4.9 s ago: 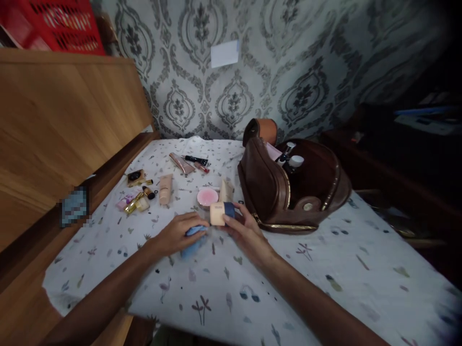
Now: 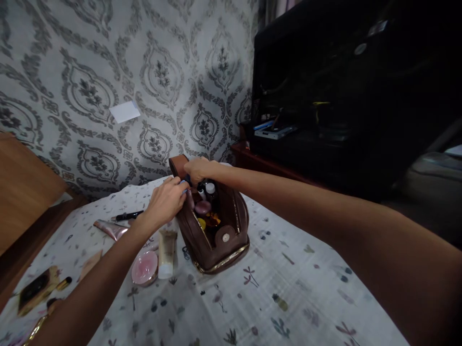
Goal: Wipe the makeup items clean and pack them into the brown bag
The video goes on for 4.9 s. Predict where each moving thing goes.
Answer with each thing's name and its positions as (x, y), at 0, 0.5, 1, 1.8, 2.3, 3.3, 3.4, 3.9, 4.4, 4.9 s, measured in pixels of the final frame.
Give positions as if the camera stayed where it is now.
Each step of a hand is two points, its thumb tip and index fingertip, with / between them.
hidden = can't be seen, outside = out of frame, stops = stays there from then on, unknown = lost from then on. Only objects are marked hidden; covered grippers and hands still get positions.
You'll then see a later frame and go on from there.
blue cleaning cloth: (184, 186) (186, 185) (171, 194) (170, 212) (171, 215) (142, 267) (141, 273) (121, 267) (139, 269) (160, 270)
cream tube with white cap: (167, 254) (167, 254) (167, 254) (167, 254) (167, 254) (164, 247) (163, 248) (165, 249) (165, 252) (158, 250)
round pink compact: (144, 268) (144, 268) (144, 268) (144, 268) (144, 268) hidden hidden (126, 289) (116, 285) (116, 285)
left hand: (183, 192)/(187, 191) (183, 192)/(188, 191) (175, 185)/(182, 177) (171, 191)/(175, 181) (173, 191)/(176, 180) (149, 273)/(151, 254) (148, 278)/(150, 258) (126, 265)/(128, 263) (145, 249)/(143, 239) (154, 269)/(163, 254)

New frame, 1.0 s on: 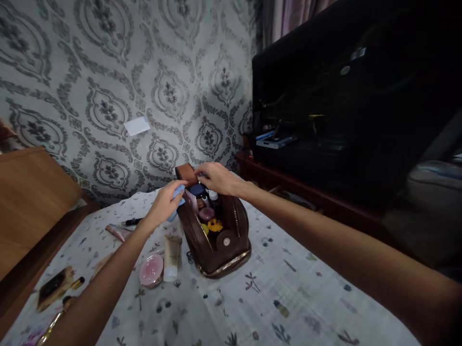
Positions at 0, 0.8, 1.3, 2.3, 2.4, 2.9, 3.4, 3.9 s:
blue cleaning cloth: (177, 200) (175, 217) (176, 220) (149, 268) (148, 274) (130, 268) (147, 269) (165, 271)
cream tube with white cap: (172, 258) (172, 258) (172, 258) (168, 251) (167, 253) (170, 254) (169, 256) (163, 254)
round pink compact: (151, 270) (151, 270) (151, 270) hidden hidden (133, 289) (124, 285) (124, 285)
left hand: (180, 191)/(187, 184) (177, 197)/(180, 188) (178, 197)/(182, 187) (155, 273)/(157, 256) (154, 279)/(156, 260) (135, 265)/(136, 265) (151, 252)/(150, 243) (160, 269)/(168, 256)
right hand: (201, 177)/(196, 176) (198, 191)/(198, 185) (193, 193)/(189, 189) (162, 288)/(153, 264) (164, 283)/(154, 263) (164, 281)/(160, 268) (170, 281)/(161, 271) (160, 281)/(164, 255)

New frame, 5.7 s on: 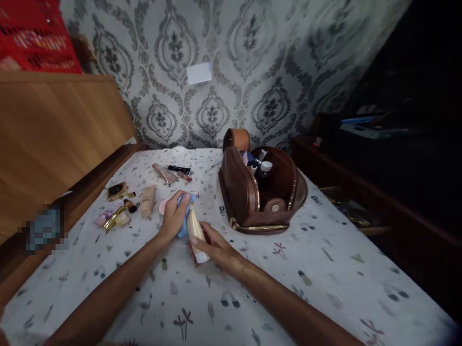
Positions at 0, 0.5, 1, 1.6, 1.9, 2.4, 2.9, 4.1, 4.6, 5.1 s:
blue cleaning cloth: (183, 219) (188, 215) (203, 248) (203, 222) (199, 224) (201, 225) (199, 229) (200, 232) (197, 234) (193, 235)
cream tube with white cap: (197, 236) (201, 228) (220, 234) (219, 227) (208, 233) (220, 226) (222, 223) (220, 223) (215, 225) (215, 224)
left hand: (190, 194)/(190, 204) (185, 195)/(191, 204) (213, 218)/(213, 221) (209, 206)/(207, 213) (204, 206)/(204, 213) (209, 207)/(205, 215) (208, 208)/(206, 214) (210, 208)/(208, 215) (209, 208)/(207, 212) (204, 209)/(206, 210)
right hand: (192, 237)/(190, 231) (195, 237)/(193, 223) (215, 247)/(212, 222) (230, 242)/(225, 235) (222, 248)/(214, 238) (237, 238)/(226, 233) (238, 237)/(230, 225) (241, 235)/(231, 225) (240, 231)/(231, 227) (233, 232)/(229, 229)

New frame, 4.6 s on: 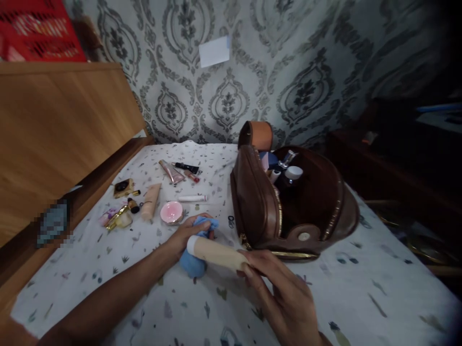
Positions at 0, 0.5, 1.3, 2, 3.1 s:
blue cleaning cloth: (196, 252) (193, 251) (200, 260) (289, 248) (284, 242)
cream tube with white cap: (216, 253) (218, 246) (231, 253) (421, 197) (330, 182)
left hand: (213, 223)/(211, 225) (207, 222)/(211, 221) (223, 230)/(225, 223) (260, 246)/(304, 225) (273, 249)/(325, 252)
right hand: (249, 266)/(237, 260) (240, 262)/(236, 256) (270, 256)/(262, 254) outside (347, 169)/(342, 184)

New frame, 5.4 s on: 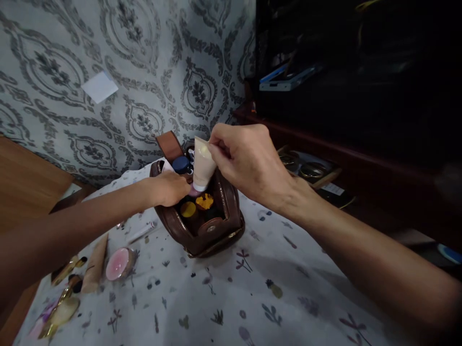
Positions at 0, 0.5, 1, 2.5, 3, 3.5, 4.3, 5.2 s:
blue cleaning cloth: hidden (143, 186) hidden (158, 190) (146, 200) (131, 232) (152, 280) (148, 276)
cream tube with white cap: (203, 164) (203, 168) (201, 174) (191, 207) (189, 208) (187, 209) stops
brown makeup bag: (200, 206) (200, 206) (201, 206) (209, 201) (204, 194) stops
left hand: (178, 193)/(183, 197) (179, 196)/(188, 198) (180, 194)/(187, 194) (164, 186)/(172, 184) (153, 196)/(162, 194) (138, 229)/(147, 223) (153, 280)/(159, 276) (149, 277)/(155, 275)
right hand: (213, 147)/(211, 157) (214, 151)/(207, 158) (209, 159)/(206, 168) (185, 204)/(187, 213) unknown

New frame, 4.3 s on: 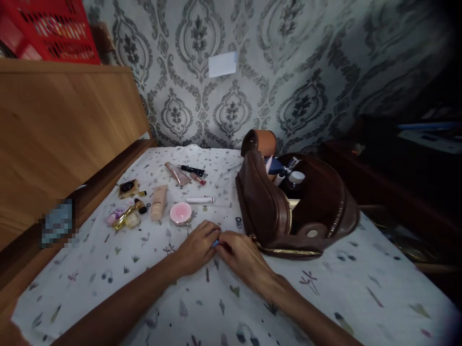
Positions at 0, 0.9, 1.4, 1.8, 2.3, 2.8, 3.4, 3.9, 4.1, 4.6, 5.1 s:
blue cleaning cloth: (215, 243) (213, 238) (213, 238) (209, 233) (120, 187) hidden hidden (112, 213) (109, 218) (136, 236) (149, 245)
dark and gold cosmetic bottle: (140, 207) (140, 207) (140, 207) (140, 207) (140, 207) (140, 207) (137, 206) (148, 202) (154, 204) (179, 232) (188, 244)
small gold cosmetic vial: (141, 194) (141, 194) (141, 194) (141, 194) (141, 194) (141, 191) (133, 187) (124, 200) (125, 202) (157, 224) (168, 237)
left hand: (217, 243)/(222, 243) (214, 239)/(219, 241) (212, 240)/(218, 242) (204, 234)/(216, 227) (130, 185)/(128, 194) (140, 196)/(143, 193) (132, 191)/(134, 189) (126, 204)/(124, 200) (123, 206)/(126, 204) (153, 227)/(159, 224) (165, 242)/(170, 238)
right hand: (220, 245)/(219, 252) (212, 244)/(217, 256) (211, 245)/(215, 255) (211, 246)/(214, 257) (209, 245)/(213, 256) (136, 206)/(142, 207) (137, 204)/(143, 208) (148, 206)/(150, 203) (153, 211)/(154, 207) (175, 241)/(178, 233) (184, 252)/(185, 240)

